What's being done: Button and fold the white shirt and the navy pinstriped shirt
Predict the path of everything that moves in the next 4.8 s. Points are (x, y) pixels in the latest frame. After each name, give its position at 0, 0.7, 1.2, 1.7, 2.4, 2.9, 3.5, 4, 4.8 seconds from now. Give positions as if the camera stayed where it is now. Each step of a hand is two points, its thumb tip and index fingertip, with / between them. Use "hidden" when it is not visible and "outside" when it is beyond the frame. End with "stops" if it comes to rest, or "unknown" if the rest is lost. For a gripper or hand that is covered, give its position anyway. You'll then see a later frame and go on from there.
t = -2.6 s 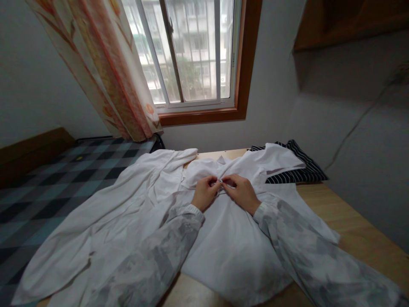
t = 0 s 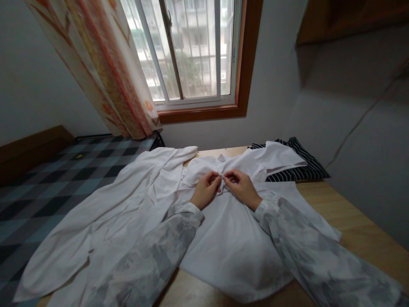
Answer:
white button-up shirt: (228, 203) (228, 203) (230, 202) (229, 203) (221, 182) (216, 186) (215, 181) (216, 185) (219, 184)
left hand: (224, 177)/(221, 180) (222, 179)/(221, 184) (207, 160)/(206, 160) (203, 165)/(198, 161) (177, 147)/(168, 149) (169, 151)/(159, 155) (154, 142)/(146, 150) (158, 148)/(149, 147) (205, 183)/(205, 184)
right hand: (224, 179)/(223, 178) (223, 178)/(223, 180) (254, 150)/(253, 150) (263, 161)/(261, 156) (283, 133)/(285, 132) (290, 132)/(290, 134) (302, 135)/(301, 133) (297, 139)/(301, 136) (237, 175)/(234, 172)

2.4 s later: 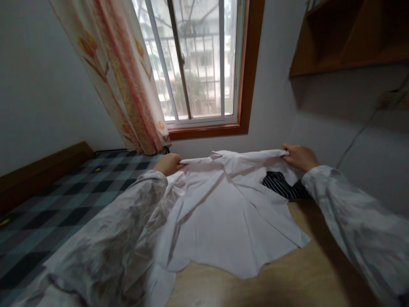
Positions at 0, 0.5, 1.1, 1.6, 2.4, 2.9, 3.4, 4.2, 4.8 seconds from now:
left hand: (190, 167)/(182, 168) (183, 170)/(174, 173) (170, 161)/(162, 168) (172, 166)/(164, 165) (213, 199)/(213, 200) (225, 203)/(220, 196) (223, 199)/(223, 201) (221, 200)/(220, 198) (222, 197)/(221, 198)
right hand: (281, 154)/(283, 154) (288, 153)/(288, 154) (299, 155)/(298, 154) (295, 159)/(299, 156) (241, 192)/(239, 188) (228, 203)/(232, 200) (227, 199)/(228, 200) (224, 200)/(223, 202) (224, 202)/(224, 203)

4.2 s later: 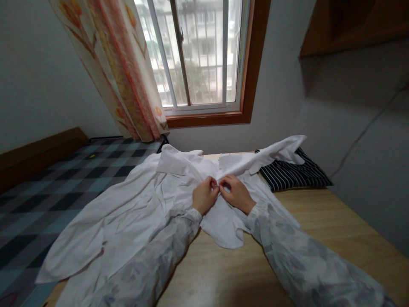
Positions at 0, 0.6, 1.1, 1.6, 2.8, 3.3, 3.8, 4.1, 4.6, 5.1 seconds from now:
left hand: (218, 188)/(217, 185) (219, 184)/(219, 185) (218, 183)/(217, 183) (220, 183)/(219, 182) (220, 182)/(218, 183) (220, 183)/(221, 184) (221, 181)/(219, 185) (221, 181)/(221, 185) (209, 197)/(208, 193) (213, 189)/(212, 189)
right hand: (221, 187)/(221, 189) (221, 189)/(221, 190) (220, 186)/(221, 186) (222, 184)/(221, 185) (223, 183)/(220, 184) (224, 183)/(222, 186) (223, 183)/(221, 185) (224, 180)/(223, 185) (230, 190)/(231, 188) (233, 194)/(232, 196)

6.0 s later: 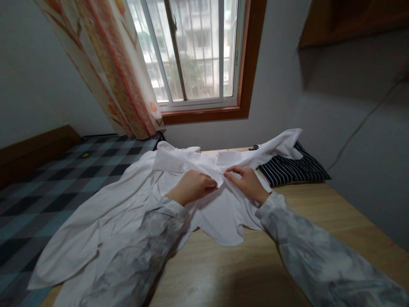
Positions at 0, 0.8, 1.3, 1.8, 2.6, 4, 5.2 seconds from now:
left hand: (213, 188)/(213, 189) (215, 189)/(214, 190) (218, 184)/(219, 184) (223, 187)/(220, 189) (219, 184)/(218, 184) (221, 185)/(220, 186) (221, 185)/(222, 185)
right hand: (225, 173)/(224, 174) (218, 190)/(218, 187) (221, 186)/(218, 184) (222, 185)/(222, 179) (220, 187)/(220, 186) (221, 185)/(226, 185) (221, 186)/(222, 186)

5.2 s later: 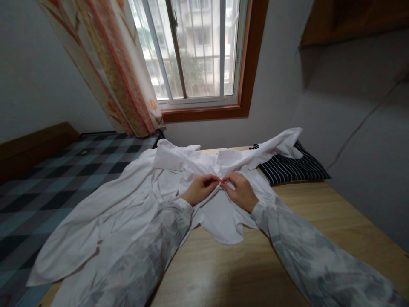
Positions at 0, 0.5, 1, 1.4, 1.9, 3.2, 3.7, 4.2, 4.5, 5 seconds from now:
left hand: (221, 184)/(222, 183) (222, 187)/(223, 184) (223, 186)/(223, 184) (221, 187)/(221, 185) (219, 186)/(219, 184) (194, 196)/(195, 192) (195, 183)/(192, 183) unknown
right hand: (221, 184)/(222, 184) (223, 185)/(222, 185) (225, 186)/(223, 186) (224, 186)/(223, 186) (223, 183)/(223, 182) (246, 186)/(246, 185) (250, 178)/(247, 179) (256, 173)/(260, 181) (258, 172)/(265, 182) (264, 170)/(256, 180)

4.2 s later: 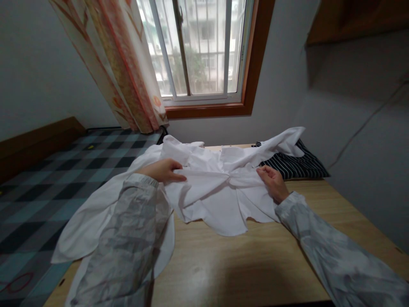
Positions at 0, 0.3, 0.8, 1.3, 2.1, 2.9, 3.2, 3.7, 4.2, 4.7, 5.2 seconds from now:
right hand: (257, 170)/(261, 177) (260, 169)/(265, 178) (265, 167)/(257, 176) (251, 177)/(249, 180) (230, 180)/(229, 184) (228, 181)/(230, 182) (229, 181)/(229, 182) (229, 181)/(229, 183) (241, 176)/(242, 178) (237, 195)/(238, 203) (227, 190)/(229, 181)

